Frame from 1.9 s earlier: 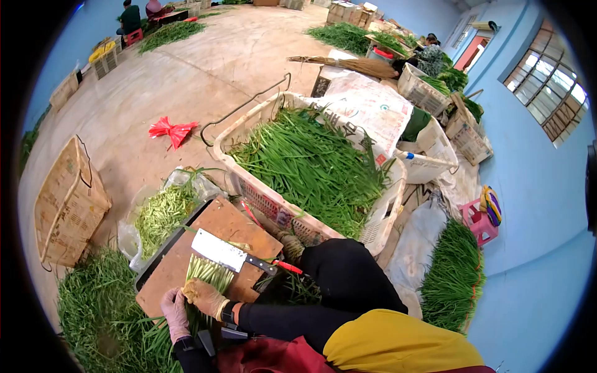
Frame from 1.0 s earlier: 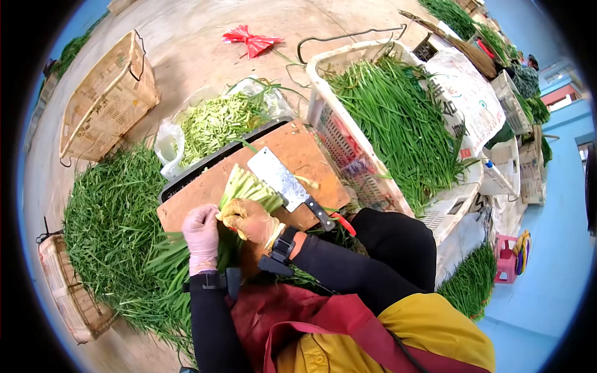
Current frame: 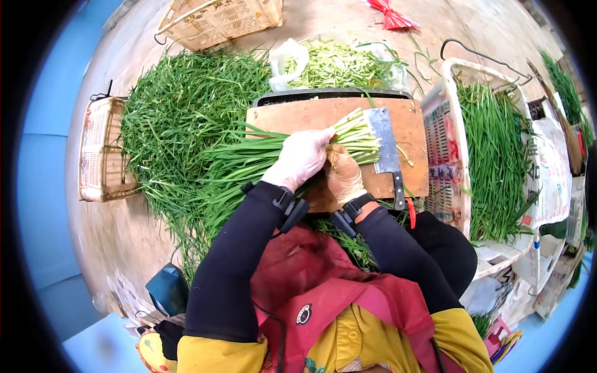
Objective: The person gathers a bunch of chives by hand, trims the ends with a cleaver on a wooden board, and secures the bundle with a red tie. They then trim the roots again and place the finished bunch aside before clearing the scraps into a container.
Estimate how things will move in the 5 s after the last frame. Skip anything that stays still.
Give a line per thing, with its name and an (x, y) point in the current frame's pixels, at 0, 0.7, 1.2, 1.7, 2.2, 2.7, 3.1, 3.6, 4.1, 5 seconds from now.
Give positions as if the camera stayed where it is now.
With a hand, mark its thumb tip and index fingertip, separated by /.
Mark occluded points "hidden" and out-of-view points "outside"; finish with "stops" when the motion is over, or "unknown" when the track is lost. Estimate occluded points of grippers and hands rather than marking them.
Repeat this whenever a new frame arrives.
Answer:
bunch of green chives: (280, 159) (283, 159) (281, 161) (282, 161) (268, 166) (278, 171) (279, 166) (280, 167) (286, 162) (280, 163)
left hand: (323, 144)/(330, 136) (325, 154)/(329, 149) (319, 130)/(318, 130) (326, 154)/(331, 150) (294, 134)/(289, 132) (247, 183)/(240, 176) (268, 172)/(264, 171) (269, 171)/(275, 165) (274, 160)/(270, 159) (306, 144)/(295, 143)
right hand: (323, 155)/(320, 148) (323, 135)/(328, 130) (328, 147)/(328, 142) (340, 136)/(337, 125) (331, 156)/(331, 150) (333, 156)/(333, 150) (330, 154)/(332, 150) (335, 153)/(333, 148) (341, 140)/(337, 126) (339, 139)/(328, 120)

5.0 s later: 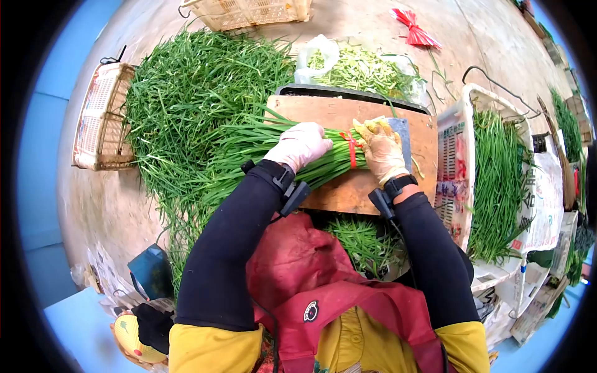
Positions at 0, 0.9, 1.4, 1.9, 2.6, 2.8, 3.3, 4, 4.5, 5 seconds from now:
bunch of green chives: (298, 155) (301, 152) (299, 154) (279, 166) (289, 162) (289, 162) (312, 145) (308, 147) stops
cleaver with black handle: (402, 140) (402, 140) (402, 140) (402, 140) (402, 140) (402, 140) (393, 153) (403, 152) (388, 158) (372, 142)
left hand: (333, 140)/(319, 138) (349, 146)/(334, 147) (258, 164)/(245, 162) (113, 224)/(120, 215) (154, 285)/(141, 276) (218, 241)/(198, 204) (371, 169)/(375, 113) (377, 164)/(372, 132) stops
right hand: (362, 141)/(355, 121) (364, 141)/(357, 121) (364, 142)/(357, 122) (372, 143)/(366, 117) (385, 229)/(382, 219) (367, 242)/(364, 230) (403, 187)/(415, 168) (418, 191)/(424, 174) (405, 192)/(407, 186) (389, 175)/(391, 173)

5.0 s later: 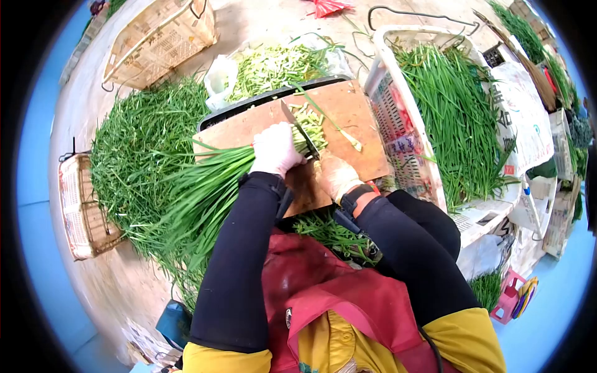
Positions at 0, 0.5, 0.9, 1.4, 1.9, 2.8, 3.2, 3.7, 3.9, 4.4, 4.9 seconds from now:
bunch of green chives: (238, 168) (239, 185) (233, 189) (236, 187) (234, 189) (233, 194) (235, 193) (238, 191) stops
cleaver with black handle: (301, 133) (350, 145) (311, 101) (328, 130) (321, 59) (341, 35) (328, 54) (247, 53) (254, 48) (361, 73) (353, 74)
cut chive root ends: (311, 127) (311, 126) (292, 97) hidden hidden hidden hidden hidden hidden hidden hidden
single chive stalk: (336, 125) (324, 115) hidden hidden hidden hidden hidden hidden hidden hidden hidden
clear plastic bag of scraps: (276, 71) (276, 71) (276, 71) (276, 71) (276, 71) (274, 70) (271, 68) (271, 69) (261, 70) (267, 68) (267, 68)
left hand: (302, 157)/(283, 132) (245, 187)/(221, 146) (231, 198)/(206, 156) (230, 198)/(206, 160) stops
right hand: (318, 163)/(323, 159) (370, 145)/(370, 140) (332, 87)/(329, 85) (341, 116)/(344, 114) (324, 68)/(324, 59) (331, 43)/(334, 36) (322, 50)/(312, 42) (245, 57)/(253, 56) (249, 50)/(247, 48) (357, 59)/(347, 59) (335, 62)/(337, 58)

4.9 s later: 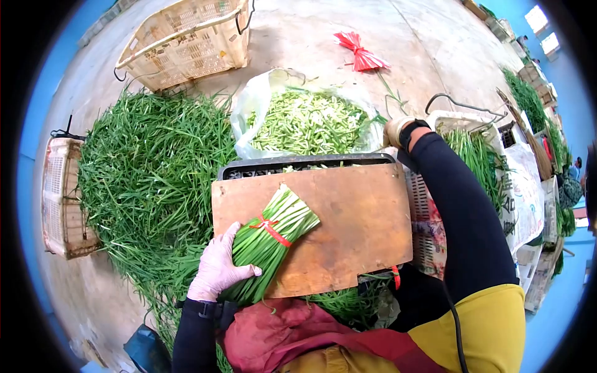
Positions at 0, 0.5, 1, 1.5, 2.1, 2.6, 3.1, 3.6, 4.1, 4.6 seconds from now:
bunch of green chives: (257, 252) (252, 252) (246, 301) (160, 277) (156, 240) hidden hidden hidden hidden hidden
cleaver with black handle: (388, 152) (380, 157) (365, 229) (395, 169) (333, 124) (304, 119) (315, 141) (299, 120) (315, 88) (318, 117)
red tie: (274, 233) (273, 228) (254, 263) (62, 222) (75, 215) hidden hidden hidden hidden hidden
clear plastic bag of scraps: (308, 119) (308, 119) (308, 119) (308, 119) (299, 119) (299, 120) (301, 120) (296, 121) (291, 120) (291, 122)
left hand: (258, 271)/(234, 222) (246, 260)/(240, 232) (229, 320)/(205, 264) (124, 320)/(121, 271) (121, 279)/(122, 251) unknown
right hand: (388, 143)/(389, 136) (404, 188)/(399, 165) (367, 272)/(381, 245) (402, 213)/(405, 192) (352, 132)/(347, 129) (328, 129)/(325, 124) (331, 146)/(331, 143) (318, 129)/(314, 120) (326, 102)/(327, 96) (332, 123)/(334, 120)

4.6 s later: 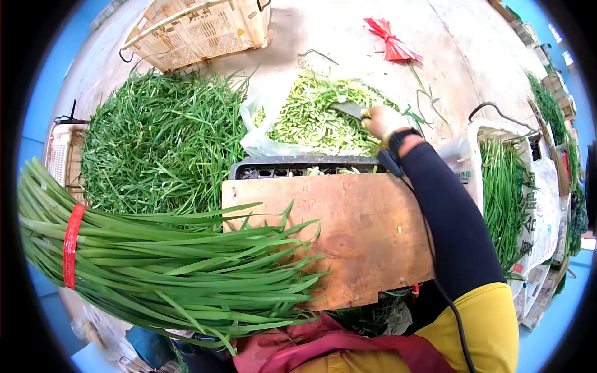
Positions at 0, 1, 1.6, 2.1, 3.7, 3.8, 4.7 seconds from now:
bunch of green chives: hidden (151, 263) hidden hidden outside hidden outside
cleaver with black handle: (350, 110) (387, 133) (399, 269) stops
red tie: hidden (66, 242) hidden hidden hidden hidden outside
clear plastic bag of scraps: (319, 114) (339, 113) stops
right hand: (366, 119)/(368, 115) (411, 168)/(411, 150) outside unknown

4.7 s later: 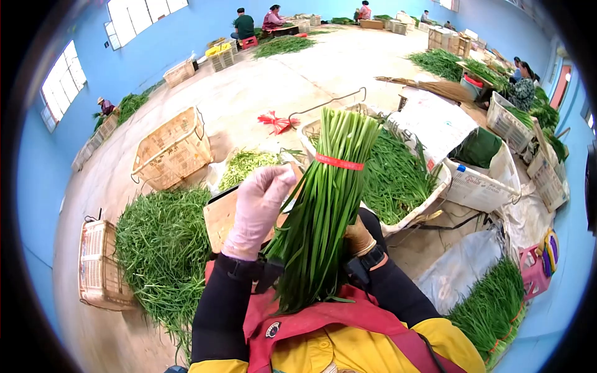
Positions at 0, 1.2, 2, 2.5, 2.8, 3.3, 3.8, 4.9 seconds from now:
bunch of green chives: (322, 210) (335, 220) (344, 218) (340, 231) (340, 231) (341, 231) (257, 193) (231, 220)
red tie: (340, 163) (357, 184) (367, 188) (364, 195) (364, 197) (361, 198) (280, 157) (242, 210)
left hand: (290, 176)/(290, 172) (345, 202)/(347, 188) (355, 205)/(353, 192) (360, 215)/(342, 197) (362, 220)/(343, 196) (350, 236)/(338, 201) (263, 193)/(254, 157) (237, 239)/(228, 207)
right hand: (335, 219)/(326, 204) (370, 161)/(369, 133) (392, 157)/(389, 152) (380, 177)/(381, 165) (387, 175)/(386, 168) (387, 173)/(385, 168) (352, 150)/(345, 152) (293, 207)/(299, 202)

